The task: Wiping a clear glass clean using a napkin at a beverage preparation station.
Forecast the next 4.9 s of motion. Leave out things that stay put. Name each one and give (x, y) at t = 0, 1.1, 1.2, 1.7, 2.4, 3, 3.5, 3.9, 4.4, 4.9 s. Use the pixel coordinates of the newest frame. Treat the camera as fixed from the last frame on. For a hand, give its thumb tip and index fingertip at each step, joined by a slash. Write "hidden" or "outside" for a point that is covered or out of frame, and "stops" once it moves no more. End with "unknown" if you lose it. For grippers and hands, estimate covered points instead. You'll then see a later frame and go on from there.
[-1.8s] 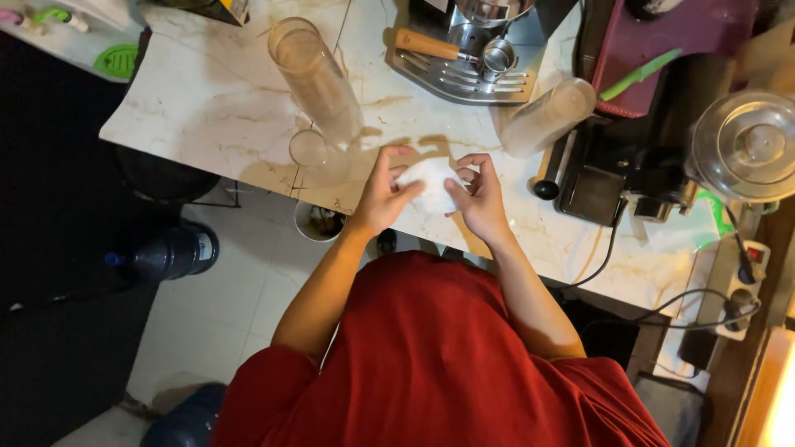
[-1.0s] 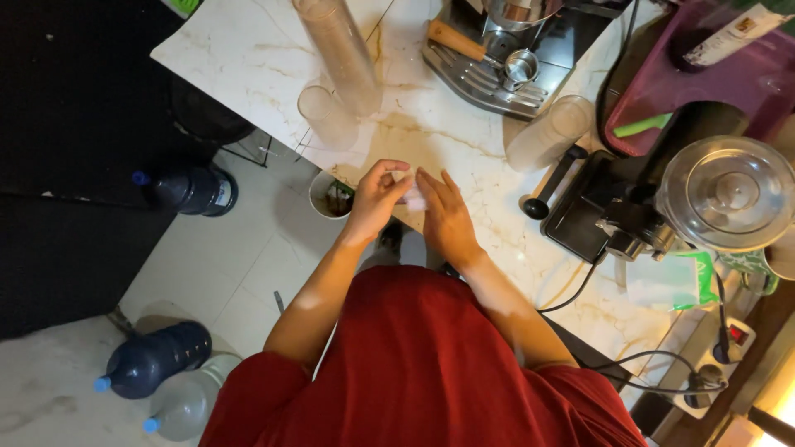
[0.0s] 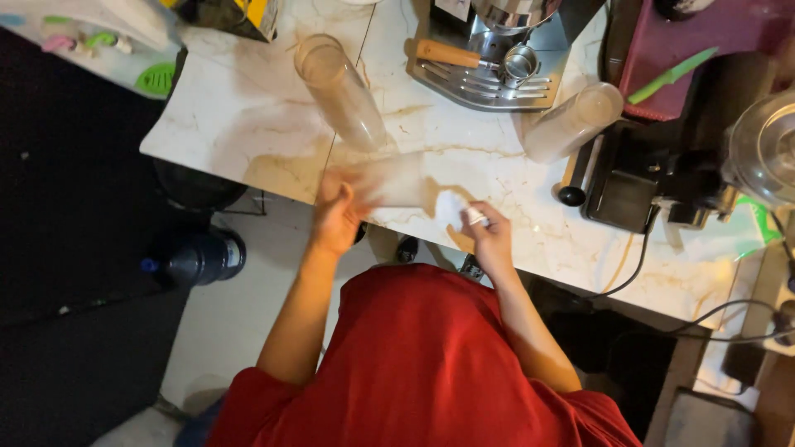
white paper napkin: (457, 211) (532, 219) (533, 224) (512, 231) (503, 263) (516, 273) (510, 253) (503, 256) (501, 255) (499, 251)
single clear cup: (385, 181) (483, 205) (488, 207) (498, 213) (512, 234) (528, 239) (496, 241) (498, 236) (501, 232) (499, 223)
left hand: (344, 175)/(355, 170) (488, 247)/(487, 189) (491, 248)/(488, 194) (495, 238)/(506, 201) (484, 235)/(525, 196) (506, 249)/(533, 204) (469, 219)/(500, 236) (472, 223)/(507, 236) (478, 211)/(518, 231) (476, 195)/(509, 215)
right hand: (466, 213)/(460, 213) (541, 224)/(538, 228) (536, 225)/(537, 222) (515, 252)/(512, 223) (493, 310)/(478, 275) (506, 295)/(495, 285) (494, 316)/(476, 260) (490, 320)/(472, 265) (489, 314)/(471, 262) (484, 307)/(470, 256)

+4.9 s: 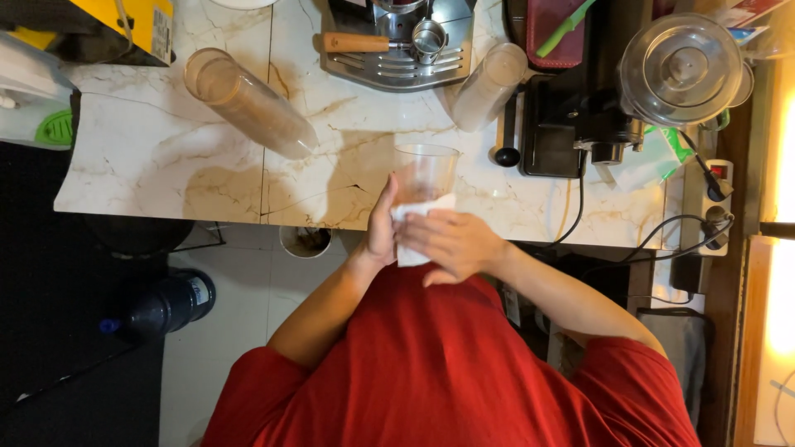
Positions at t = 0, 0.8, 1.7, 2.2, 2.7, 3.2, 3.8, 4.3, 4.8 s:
white paper napkin: (421, 228) (419, 200) (435, 189) (438, 190) (434, 189) (429, 197) (439, 186) (436, 190) (441, 186)
left hand: (389, 179)/(429, 191) (394, 171)/(426, 178) (406, 164)/(446, 175) (417, 171)/(452, 177) (412, 170)/(457, 173) (401, 177)/(454, 178) (413, 176)/(451, 176) (411, 163)/(453, 166) (400, 164)/(456, 170)
right hand: (419, 287)/(395, 240) (416, 273)/(394, 210) (433, 258)/(413, 189) (431, 259)/(418, 191) (429, 261)/(415, 190) (427, 268)/(413, 200) (433, 256)/(420, 190) (432, 254)/(420, 193) (445, 249)/(419, 192)

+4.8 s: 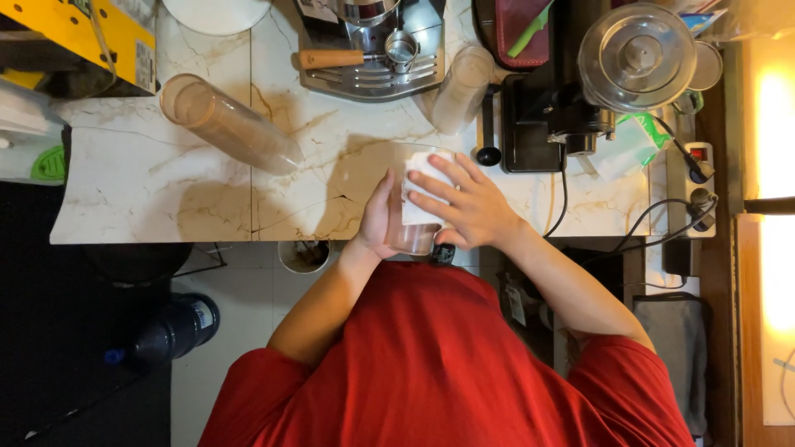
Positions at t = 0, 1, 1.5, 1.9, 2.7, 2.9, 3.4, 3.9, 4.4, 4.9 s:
white paper napkin: (426, 187) (418, 225) (418, 227) (415, 229) (411, 233) (421, 201) (428, 196) (425, 201) (422, 209) (417, 220)
left hand: (384, 169)/(439, 171) (386, 174)/(425, 194) (381, 165)/(431, 194) (383, 181)/(421, 166) (376, 165)/(427, 193) (385, 173)/(434, 180) (387, 176)/(433, 179) (389, 183)/(424, 183) (383, 177)/(427, 182) (377, 174)/(418, 202)
right hand: (434, 249)/(405, 194) (445, 254)/(399, 237) (450, 247)/(403, 232) (447, 256)/(398, 236) (444, 258)/(398, 241) (461, 230)/(415, 202) (458, 226)/(418, 195) (458, 237)/(414, 206) (457, 244)/(419, 212) (451, 249)/(409, 223)

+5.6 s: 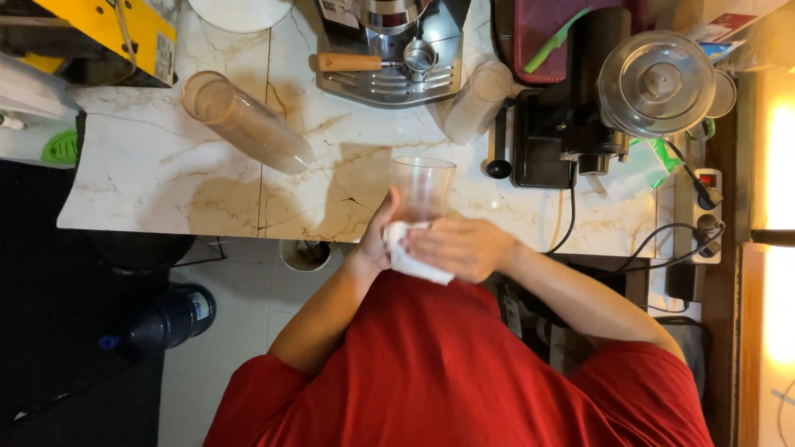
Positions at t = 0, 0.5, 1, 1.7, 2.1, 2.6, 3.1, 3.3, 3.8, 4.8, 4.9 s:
white paper napkin: (416, 252) (415, 250) (413, 241) (427, 210) (436, 197) (445, 193) (442, 192) (434, 207) (431, 211) (427, 218) (422, 232)
single clear cup: (420, 209) (420, 210) (415, 211) (423, 211) (429, 212) (433, 211) (430, 205) (432, 197) (429, 194) (424, 189) (421, 189)
left hand: (392, 189)/(451, 211) (400, 195)/(437, 214) (378, 183)/(403, 229) (390, 175)/(428, 187) (403, 173)/(444, 184) (418, 184)/(439, 181) (408, 173)/(441, 178) (400, 162)/(435, 183) (399, 161)/(445, 181) (378, 152)/(421, 203) (384, 173)/(433, 215)
right hand: (446, 270)/(408, 255) (448, 268)/(407, 251) (447, 257)/(406, 240) (468, 247)/(419, 214) (472, 221)/(430, 198) (480, 228)/(439, 192) (479, 223)/(436, 191) (470, 238)/(425, 215) (469, 241)/(424, 216) (463, 248)/(418, 224) (458, 259)/(409, 242)

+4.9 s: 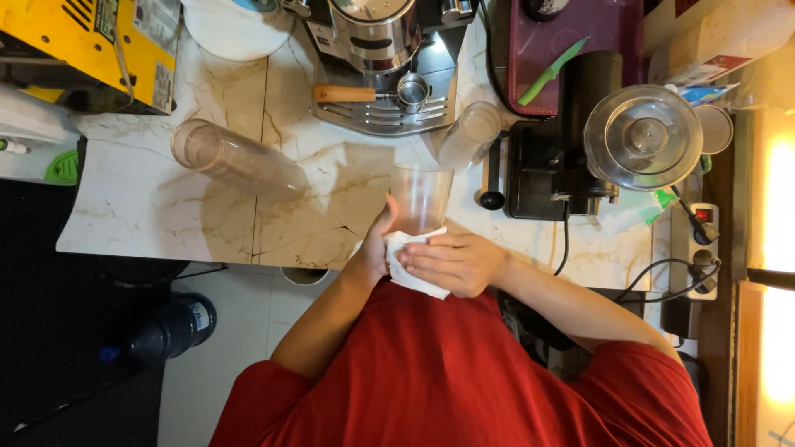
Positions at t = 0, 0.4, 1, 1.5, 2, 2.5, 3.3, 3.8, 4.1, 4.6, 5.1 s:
white paper napkin: (416, 262) (421, 247) (415, 262) (423, 250) (431, 244) (447, 260) (432, 267) (386, 266) (394, 220) (385, 224) (410, 220)
single clear cup: (417, 216) (421, 218) (421, 217) (425, 219) (427, 220) (441, 227) (429, 234) (395, 227) (393, 240) (384, 235) (401, 235)
left hand: (380, 199)/(428, 242) (387, 183)/(420, 231) (389, 200)/(429, 243) (392, 190)/(415, 235) (403, 197)/(436, 224) (416, 192)/(460, 217) (391, 213)/(448, 221) (365, 200)/(416, 224) (368, 205)/(404, 210) (365, 199)/(396, 207) (386, 203)/(417, 203)
right hand: (452, 291)/(404, 271) (454, 278)/(410, 253) (448, 297)/(400, 270) (452, 283)/(405, 255) (468, 280)/(421, 245) (481, 280)/(435, 257) (468, 296)/(420, 270) (421, 299)/(377, 270) (420, 264)/(389, 216) (409, 266)/(380, 217) (439, 262)/(407, 212)

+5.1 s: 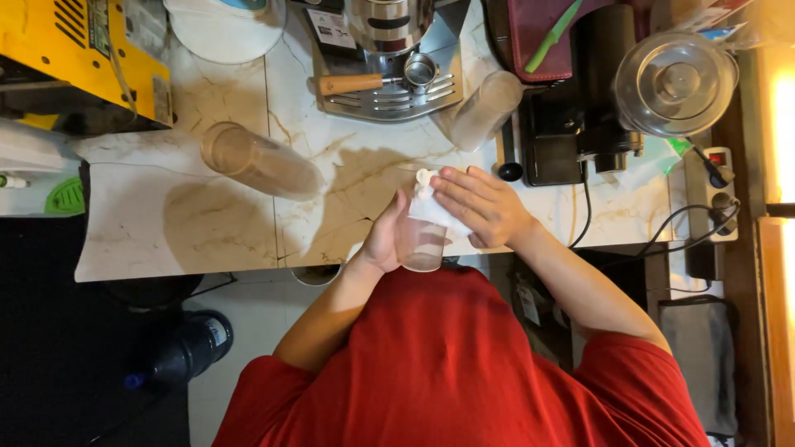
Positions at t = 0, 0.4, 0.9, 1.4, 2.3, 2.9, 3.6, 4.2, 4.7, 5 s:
white paper napkin: (436, 204) (445, 225) (448, 227) (448, 226) (443, 244) (454, 221) (463, 177) (476, 162) (455, 200) (454, 200)
single clear cup: (424, 221) (438, 218) (439, 220) (442, 215) (440, 202) (449, 202) (459, 190) (451, 196) (443, 209) (438, 211)
left hand: (405, 191)/(436, 188) (403, 181)/(446, 199) (411, 187)/(448, 208) (404, 178)/(445, 207) (404, 185)/(467, 203) (426, 175)/(457, 196) (480, 226)/(430, 158) (476, 227)/(436, 178) (469, 219)/(443, 176) (460, 228)/(433, 190)
right hand: (471, 241)/(432, 196) (489, 255)/(441, 220) (490, 248)/(443, 223) (490, 252)/(442, 224) (479, 275)/(430, 251) (498, 249)/(443, 219) (494, 169)/(466, 179) (507, 173)/(492, 178) (467, 242)/(437, 198) (482, 242)/(441, 205)

